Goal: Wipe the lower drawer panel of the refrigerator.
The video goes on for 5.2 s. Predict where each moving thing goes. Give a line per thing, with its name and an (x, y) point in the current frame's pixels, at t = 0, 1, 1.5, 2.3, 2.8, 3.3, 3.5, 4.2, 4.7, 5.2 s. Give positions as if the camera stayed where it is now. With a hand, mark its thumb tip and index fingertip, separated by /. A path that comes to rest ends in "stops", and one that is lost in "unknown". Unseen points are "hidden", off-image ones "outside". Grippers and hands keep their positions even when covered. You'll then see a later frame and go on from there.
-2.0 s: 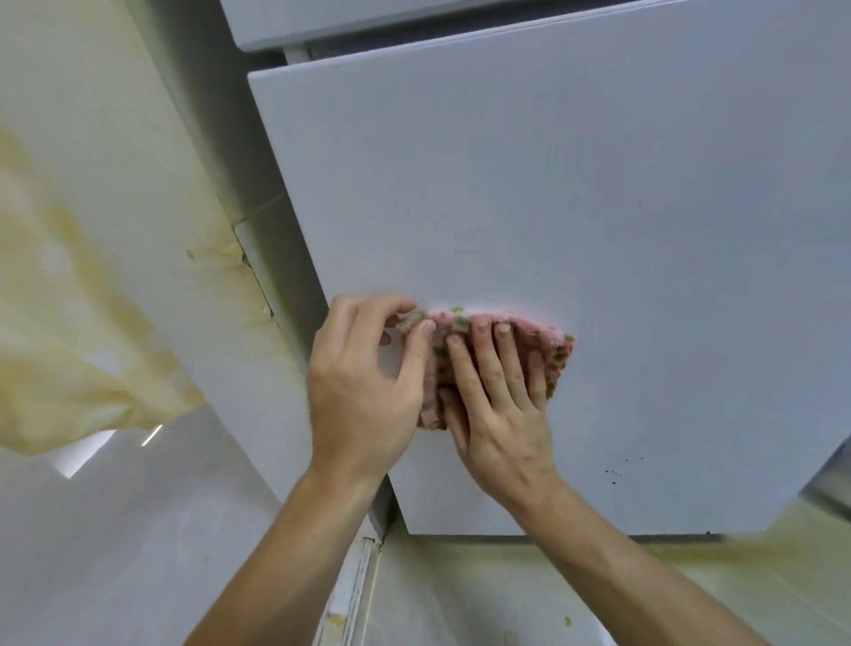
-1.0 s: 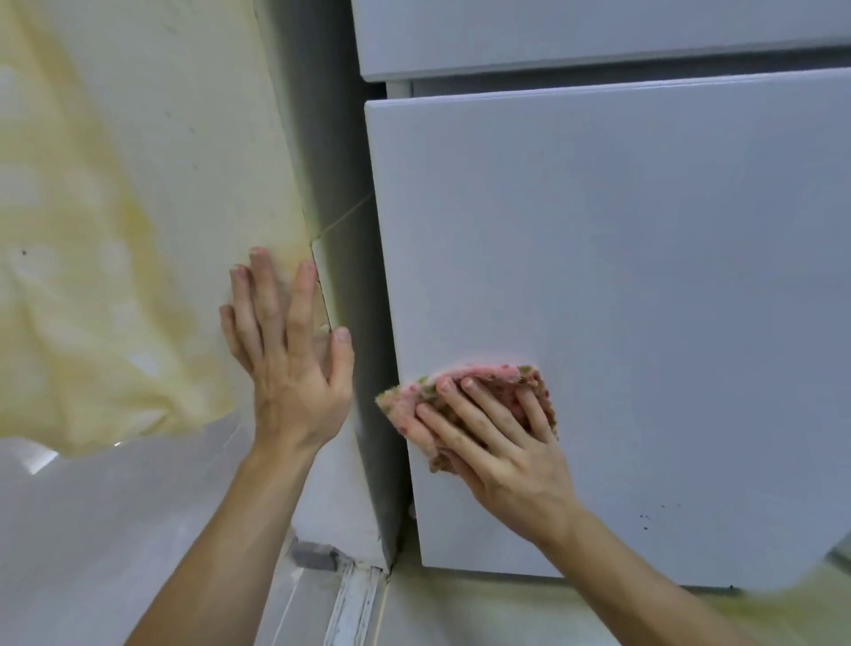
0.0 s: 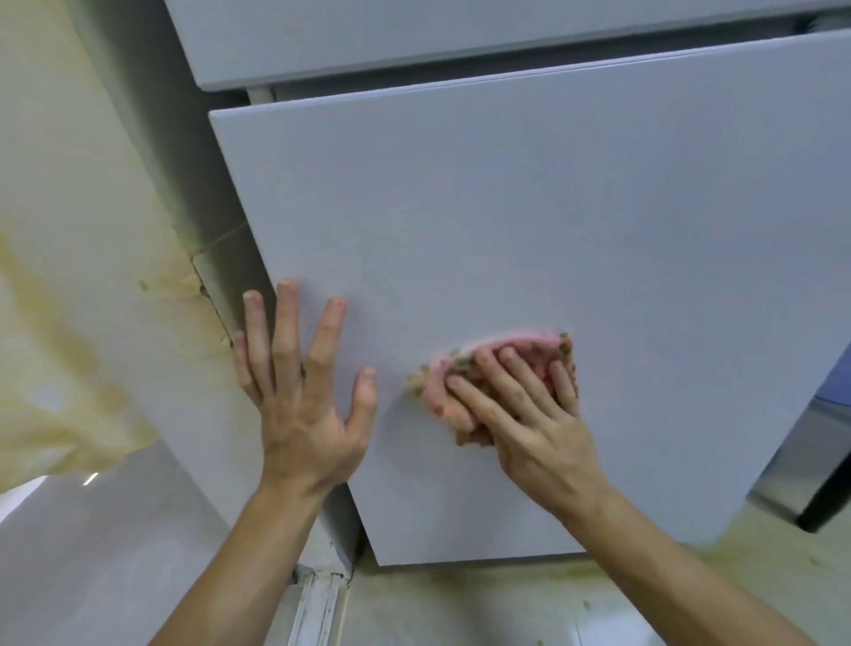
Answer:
pink floral cleaning cloth: (495, 377) (610, 306) (637, 398) (790, 272) (792, 348) (804, 364) (753, 448) (597, 454) (598, 370) (509, 488)
left hand: (362, 358)/(328, 290) (452, 334)/(427, 258) (525, 325)/(517, 247) (595, 320)/(596, 247) (599, 325)/(594, 249) (601, 326)/(596, 251) (600, 325)/(595, 250) (527, 345)/(513, 279) (471, 366)/(464, 306) (403, 384)/(388, 326)
right hand: (507, 392)/(461, 358) (595, 324)/(589, 267) (620, 422)/(615, 383) (764, 305)/(805, 239) (773, 360)/(818, 292) (782, 370)/outside (744, 450)/(767, 424) (588, 479)/(566, 446) (615, 385)/(585, 346) (531, 500)/(476, 482)

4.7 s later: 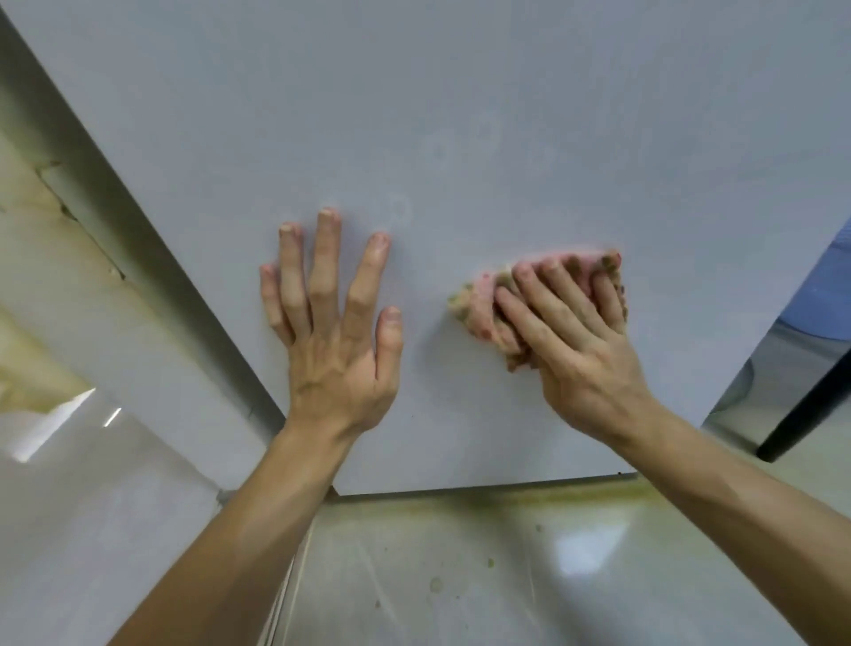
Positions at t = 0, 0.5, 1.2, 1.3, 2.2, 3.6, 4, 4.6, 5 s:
pink floral cleaning cloth: (532, 300) (452, 424) (319, 209) (305, 303) (250, 283) (430, 420) (511, 211) (506, 417) (594, 235)
left hand: (385, 297)/(369, 227) (317, 318)/(290, 254) (203, 324)/(158, 265) (187, 315)/(149, 263) (195, 333)/(121, 278) (311, 345)/(262, 286) (352, 323)/(318, 258) (377, 338)/(360, 265) (388, 341)/(394, 242)
right hand: (554, 316)/(513, 272) (474, 436)/(418, 419) (336, 236)/(276, 178) (326, 330)/(261, 295) (260, 302)/(196, 267) (465, 425)/(409, 415) (527, 247)/(506, 183) (552, 425)/(489, 413) (609, 266)/(590, 210)

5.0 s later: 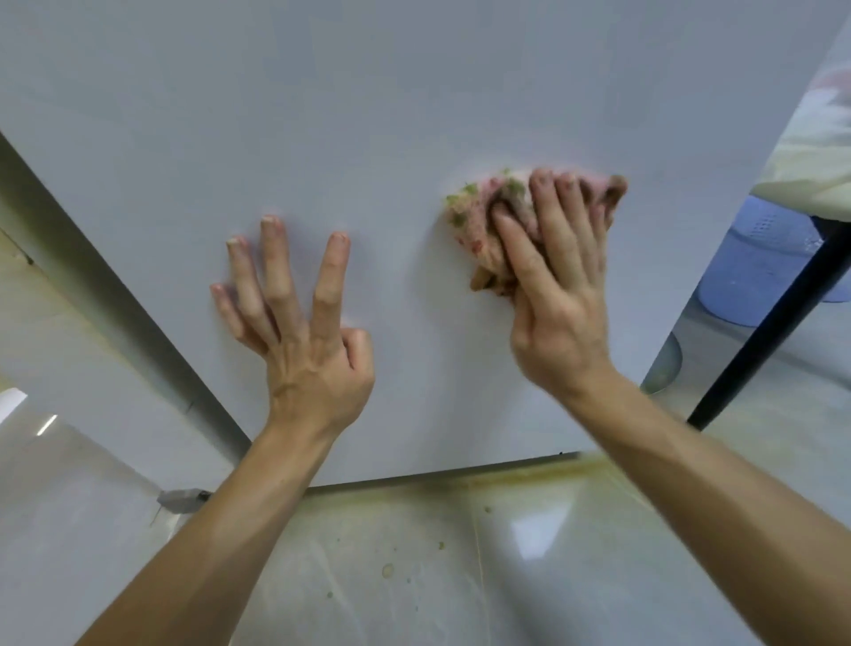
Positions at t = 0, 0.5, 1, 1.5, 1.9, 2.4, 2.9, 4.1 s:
pink floral cleaning cloth: (521, 224) (501, 428) (539, 290) (559, 354) (635, 270) (600, 407) (600, 413) (556, 451)
left hand: (329, 328)/(328, 227) (366, 327)/(359, 240) (425, 331)/(435, 247) (426, 335)/(436, 245) (445, 325)/(437, 247) stops
right hand: (537, 254)/(516, 200) (536, 448)/(481, 426) (560, 316)/(527, 273) (602, 368)/(545, 340) (659, 279)/(627, 252) (602, 402)/(586, 408) (613, 420)/(603, 400) (581, 456)/(587, 440)

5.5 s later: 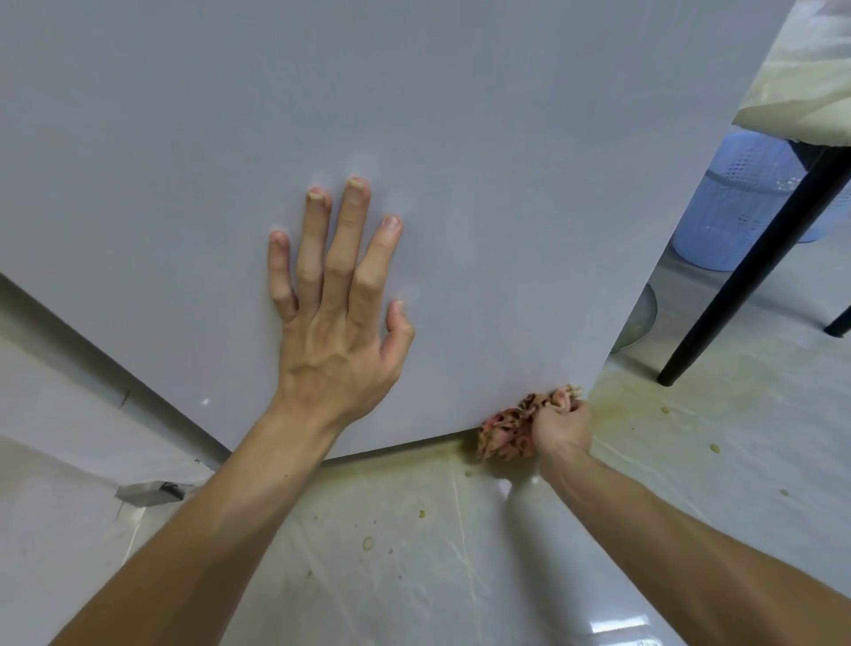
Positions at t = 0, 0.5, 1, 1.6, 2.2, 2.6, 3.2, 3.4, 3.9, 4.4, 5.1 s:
pink floral cleaning cloth: (525, 424) (420, 444) (425, 443) (292, 463) (340, 443) (433, 406) (409, 417) (487, 393) (242, 458) (441, 402) (370, 432)
left hand: (383, 288)/(371, 209) (286, 325)/(252, 259) (251, 327)/(211, 266) (169, 363)/(129, 304) (159, 357)/(106, 296) (169, 342)/(102, 289) (173, 336)/(103, 283) stops
right hand: (548, 414)/(550, 405) (448, 438)/(460, 427) (447, 435)/(455, 422) (312, 459)/(343, 451) (355, 420)/(375, 414) (447, 391)/(458, 373) (428, 412)/(434, 397) (488, 406)/(507, 383) (256, 456)/(248, 438) (460, 387)/(472, 385) (388, 422)/(397, 408)

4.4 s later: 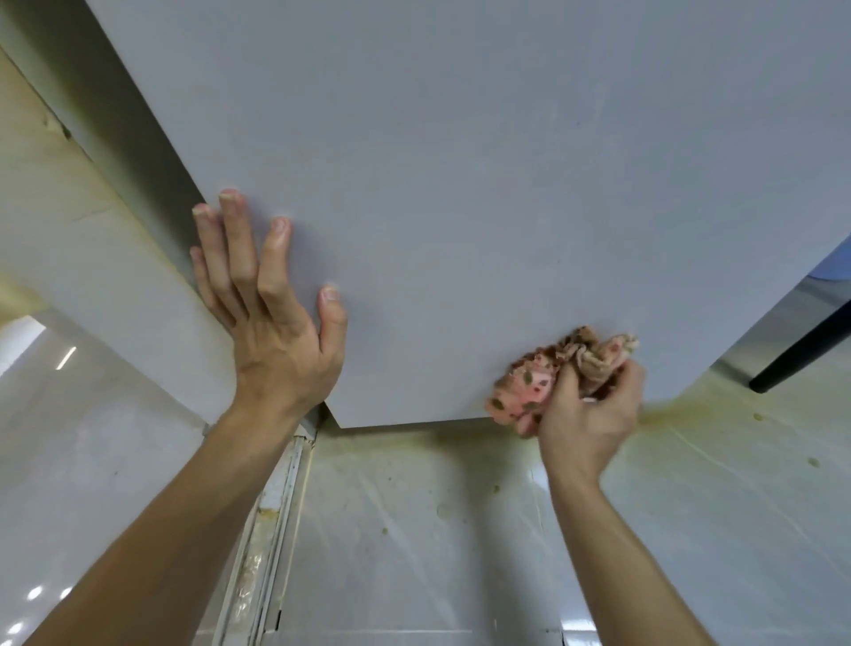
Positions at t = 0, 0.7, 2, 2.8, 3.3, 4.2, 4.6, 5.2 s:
pink floral cleaning cloth: (556, 377) (474, 399) (505, 371) (467, 401) (385, 404) (529, 324) (520, 257) (693, 224)
left hand: (319, 277)/(274, 216) (319, 277)/(276, 213) (324, 304)/(285, 249) (330, 314)/(293, 265) (329, 315)/(292, 265) (323, 316)/(290, 258) (314, 309)/(284, 245) (339, 273)/(263, 194)
right hand: (577, 363)/(594, 362) (491, 391)/(506, 378) (511, 381)/(510, 354) (482, 403)/(473, 395) (397, 399)/(389, 399) (561, 309)/(564, 285) (539, 261)/(548, 220) (728, 197)/(729, 198)

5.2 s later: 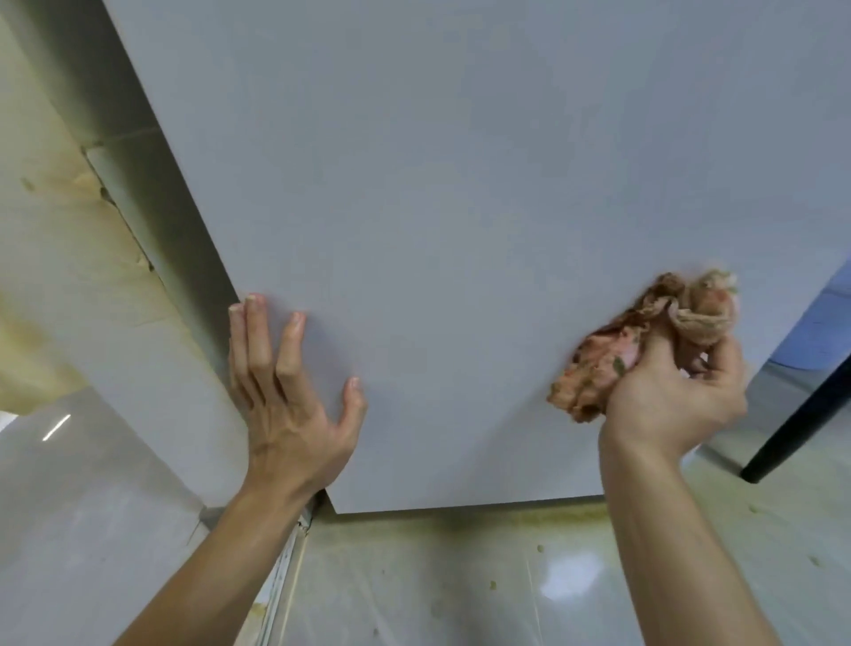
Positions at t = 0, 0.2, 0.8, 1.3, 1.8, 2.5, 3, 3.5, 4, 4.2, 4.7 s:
pink floral cleaning cloth: (642, 336) (610, 313) (434, 302) (254, 300) (374, 211) (497, 331) (638, 129) (401, 300) (845, 113) (705, 22) (410, 356)
left hand: (347, 369)/(291, 308) (347, 370)/(290, 306) (292, 367)/(234, 286) (256, 336)/(134, 257) (249, 345)/(135, 252) (297, 332)/(225, 247) (325, 323)/(257, 236) (362, 306)/(302, 226) (399, 307)/(376, 213) (401, 305)/(367, 206) (369, 313)/(329, 230)
right hand: (664, 317)/(668, 316) (625, 309)/(630, 296) (459, 296)/(448, 257) (308, 285)/(284, 270) (409, 202)/(395, 162) (528, 314)/(525, 282) (633, 157)/(665, 81) (447, 288)/(422, 270) outside (737, 23)/outside (428, 354)/(407, 311)

